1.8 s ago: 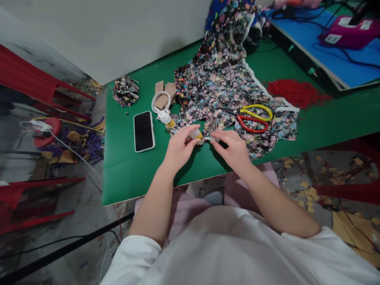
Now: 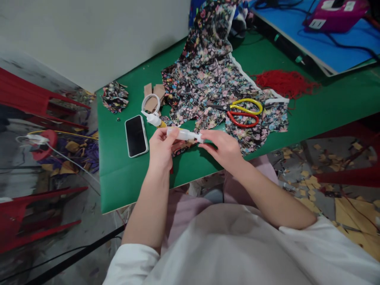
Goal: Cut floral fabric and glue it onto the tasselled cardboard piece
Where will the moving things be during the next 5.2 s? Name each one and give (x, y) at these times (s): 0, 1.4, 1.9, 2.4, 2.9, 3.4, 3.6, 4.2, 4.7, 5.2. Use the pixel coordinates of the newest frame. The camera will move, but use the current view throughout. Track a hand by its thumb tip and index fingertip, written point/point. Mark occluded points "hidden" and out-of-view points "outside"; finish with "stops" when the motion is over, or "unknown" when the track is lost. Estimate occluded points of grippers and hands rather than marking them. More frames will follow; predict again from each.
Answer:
small translucent glue bottle with yellow label: (180, 134) (177, 138) (178, 139) (179, 139) (178, 140) (179, 140) (179, 140) (179, 140) (178, 140) (165, 150)
left hand: (178, 126)/(173, 131) (180, 134)/(173, 135) (181, 135)/(173, 136) (181, 135)/(174, 136) (181, 135)/(173, 137) (181, 135)/(173, 138) (181, 136)/(173, 137) (181, 136)/(173, 138) (180, 136)/(172, 137) (166, 148)/(159, 143)

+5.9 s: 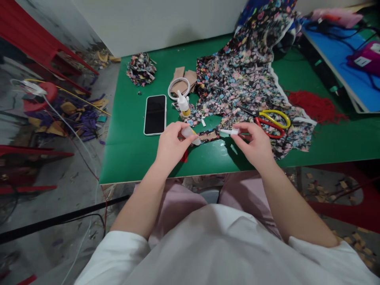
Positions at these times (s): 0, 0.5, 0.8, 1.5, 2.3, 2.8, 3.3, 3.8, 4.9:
white pointed glue bottle cap: (232, 131) (212, 141) (206, 137) (209, 140) (212, 141) (215, 140) (214, 141) (221, 140) (221, 139)
left hand: (196, 136)/(190, 128) (187, 125)/(182, 124) (185, 123)/(182, 124) (191, 126)/(185, 118) (193, 130)/(188, 121) (197, 133)/(194, 123) stops
right hand: (234, 136)/(231, 127) (215, 145)/(212, 139) (210, 144)/(204, 141) (212, 143)/(208, 140) (216, 143)/(210, 139) (219, 143)/(212, 139) (222, 143)/(215, 141) (226, 143)/(219, 141) (226, 142)/(220, 140)

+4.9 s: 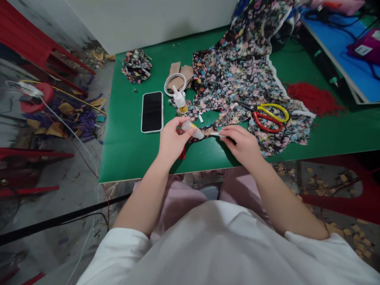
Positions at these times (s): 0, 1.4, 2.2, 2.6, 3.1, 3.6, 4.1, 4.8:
small translucent glue bottle with yellow label: (192, 130) (184, 130) (183, 128) (184, 128) (177, 125) (178, 127) (179, 130) (181, 132)
white pointed glue bottle cap: (218, 135) (204, 135) (199, 135) (201, 138) (199, 133) (198, 137) stops
left hand: (195, 130)/(191, 120) (183, 125)/(179, 122) (182, 124)/(177, 117) (182, 127)/(176, 114) (176, 124)/(170, 111) (178, 127)/(172, 114) (179, 130)/(173, 118) (182, 133)/(178, 119)
right hand: (223, 138)/(217, 136) (208, 141)/(205, 140) (201, 139)/(197, 138) (202, 141)/(199, 139) (201, 139)/(198, 137) (201, 141)/(199, 139) (203, 140)/(200, 142) (206, 140)/(202, 141)

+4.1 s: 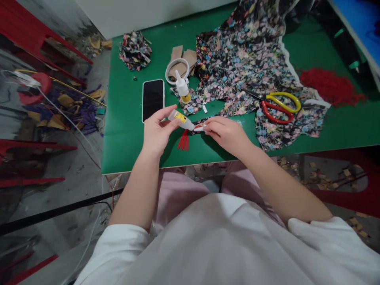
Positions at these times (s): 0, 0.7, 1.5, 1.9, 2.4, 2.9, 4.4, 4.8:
small translucent glue bottle with yellow label: (182, 120) (184, 122) (190, 123) (191, 123) (192, 123) (193, 122) (180, 117) (180, 117)
white pointed glue bottle cap: (201, 128) (204, 128) (208, 129) (208, 129) (212, 128) (216, 125) (208, 128) (208, 129)
left hand: (182, 120)/(176, 107) (185, 123)/(181, 108) (192, 125)/(191, 110) (194, 124)/(192, 109) (195, 124)/(196, 109) (196, 124)/(196, 108) (187, 124)/(184, 105) (186, 123)/(183, 104)
right hand: (207, 131)/(204, 133) (211, 131)/(206, 132) (212, 134)/(209, 132) (214, 134)/(206, 126) (218, 133)/(211, 129) (223, 131)/(214, 128) (215, 133)/(208, 131) (215, 133)/(208, 130)

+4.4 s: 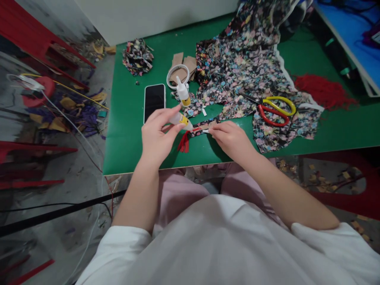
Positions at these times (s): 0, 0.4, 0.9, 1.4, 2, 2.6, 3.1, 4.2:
small translucent glue bottle with yellow label: (181, 120) (181, 120) (181, 131) (189, 124) (194, 127) (193, 127) (188, 128) (176, 125)
left hand: (187, 127)/(185, 109) (187, 126)/(183, 108) (183, 134)/(180, 118) (194, 130)/(193, 115) (197, 131)/(199, 116) (195, 131)/(197, 116) (188, 132)/(186, 117) (164, 114)/(176, 118)

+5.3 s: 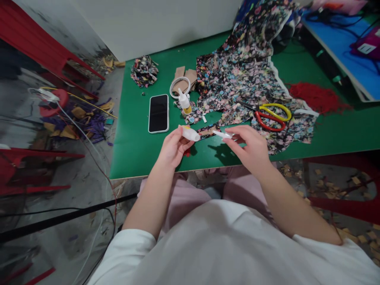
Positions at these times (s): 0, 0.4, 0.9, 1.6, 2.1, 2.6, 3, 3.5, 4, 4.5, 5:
small translucent glue bottle with yellow label: (189, 134) (190, 133) (190, 131) (190, 131) (185, 129) (182, 129) (183, 129) (184, 129) (184, 129) (177, 128) (184, 131)
white pointed glue bottle cap: (224, 135) (208, 138) (207, 136) (208, 134) (207, 130) (204, 138) (205, 140) (207, 140) (209, 138) (210, 132) (208, 132)
left hand: (182, 126)/(188, 127) (181, 123)/(187, 128) (182, 122)/(185, 125) (183, 123)/(184, 123) (176, 120)/(180, 124) (174, 122)/(177, 121) (175, 123)/(176, 119) (180, 129)/(176, 117) (179, 133)/(174, 119) (168, 128)/(168, 120) (172, 124)/(181, 129)
right hand: (228, 140)/(226, 133) (212, 147)/(207, 142) (207, 139)/(204, 135) (207, 140)/(209, 132) (209, 136)/(208, 131) (205, 141)/(203, 138) (206, 142)/(206, 137) (211, 137)/(210, 137) (212, 133)/(210, 134) (215, 132)/(214, 129) (211, 137)/(206, 132)

